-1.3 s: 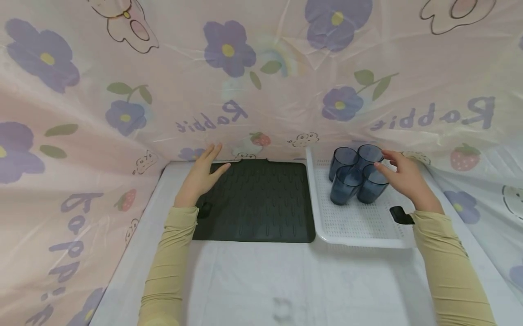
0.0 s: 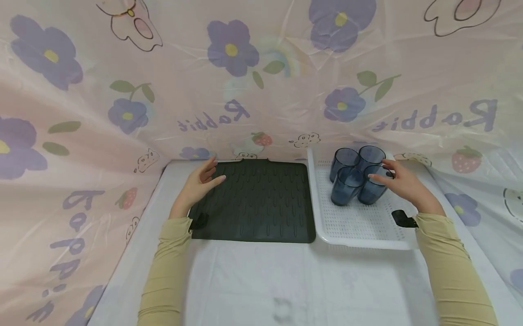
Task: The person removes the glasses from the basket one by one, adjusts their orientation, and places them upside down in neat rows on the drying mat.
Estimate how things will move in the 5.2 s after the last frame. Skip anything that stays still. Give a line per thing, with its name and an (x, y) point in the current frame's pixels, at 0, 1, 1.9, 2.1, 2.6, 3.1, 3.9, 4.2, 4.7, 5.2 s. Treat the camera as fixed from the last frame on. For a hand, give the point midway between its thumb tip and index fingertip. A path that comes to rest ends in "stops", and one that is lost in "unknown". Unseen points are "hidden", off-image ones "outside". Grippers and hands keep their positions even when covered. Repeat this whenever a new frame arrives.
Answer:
blue translucent glass: (373, 185) (374, 192) (371, 200) (370, 197) (359, 185) (342, 180) (318, 177) (307, 181) (294, 186) (292, 191)
left hand: (220, 167) (225, 175) (230, 179) (231, 180) (232, 181) (237, 180) (251, 181) (263, 182) (276, 190) (283, 196)
right hand: (381, 166) (378, 182) (375, 190) (374, 186) (364, 172) (349, 164) (321, 164) (310, 168) (300, 175) (298, 183)

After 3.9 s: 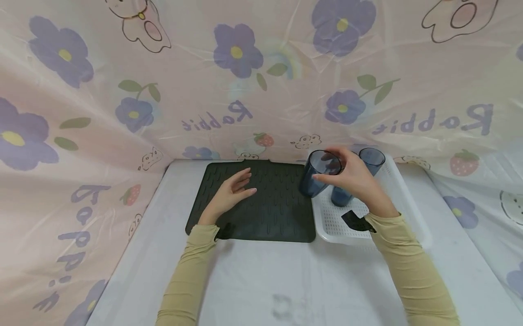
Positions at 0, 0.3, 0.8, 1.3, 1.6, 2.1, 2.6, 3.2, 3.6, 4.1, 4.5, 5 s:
blue translucent glass: (319, 174) (308, 178) (297, 183) (294, 189) (294, 193) (294, 193) (289, 192) (283, 190) (279, 191) (262, 189) (242, 187) (228, 188)
left hand: (254, 179) (265, 181) (278, 189) (285, 195) (287, 201) (287, 200) (282, 197) (275, 190) (268, 188) (250, 186) (232, 187) (218, 189)
right hand: (321, 163) (312, 168) (302, 174) (299, 182) (302, 186) (307, 185) (304, 185) (304, 186) (300, 190) (308, 185) (332, 171) (352, 164)

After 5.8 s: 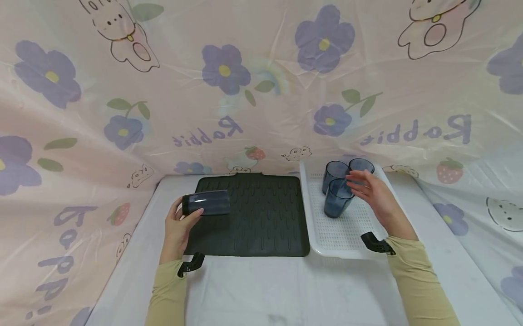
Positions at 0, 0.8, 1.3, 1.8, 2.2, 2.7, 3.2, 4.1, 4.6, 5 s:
blue translucent glass: (207, 203) (196, 203) (189, 201) (189, 201) (192, 200) stops
left hand: (193, 205) (184, 201) (182, 201) (182, 199) (187, 197) (190, 195) stops
right hand: (359, 172) (365, 174) (362, 174) (361, 174) (361, 175) (361, 173) (356, 174) (345, 190) (343, 193) (343, 195)

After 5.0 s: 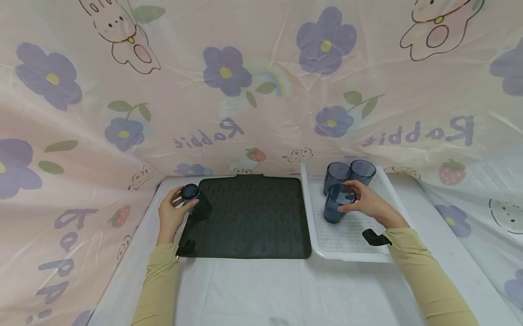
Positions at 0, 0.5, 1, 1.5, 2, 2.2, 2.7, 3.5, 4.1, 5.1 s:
blue translucent glass: (338, 203) (339, 206) (340, 207) (340, 199) (334, 191) (331, 190) (319, 186) (297, 185) (290, 189) (285, 188)
right hand: (344, 196) (344, 199) (345, 199) (347, 191) (341, 184) (338, 182) (327, 178) (310, 176) (304, 180) (300, 180)

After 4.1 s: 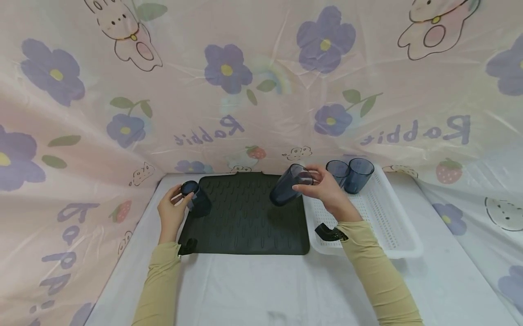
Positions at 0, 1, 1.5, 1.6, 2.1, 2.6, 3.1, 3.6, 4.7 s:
blue translucent glass: (289, 186) (284, 185) (281, 185) (280, 185) (275, 185) (272, 186) (268, 189) (265, 189) (258, 191)
left hand: (187, 189) (187, 198) (200, 196) (205, 194) (224, 190) (243, 192) (251, 192) (255, 195) (244, 191)
right hand: (303, 177) (299, 177) (298, 177) (297, 177) (294, 178) (290, 180) (286, 182) (284, 183) (283, 188)

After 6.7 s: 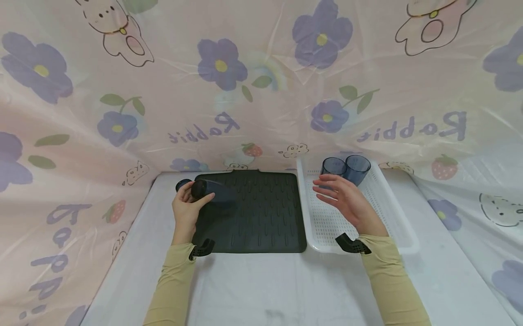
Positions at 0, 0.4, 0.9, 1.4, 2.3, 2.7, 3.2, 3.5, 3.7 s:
left hand: (204, 188) (205, 188) (209, 188) stops
right hand: (326, 181) (327, 182) (332, 183) (332, 183) (336, 180) (342, 173) (354, 165) (364, 163) (368, 162)

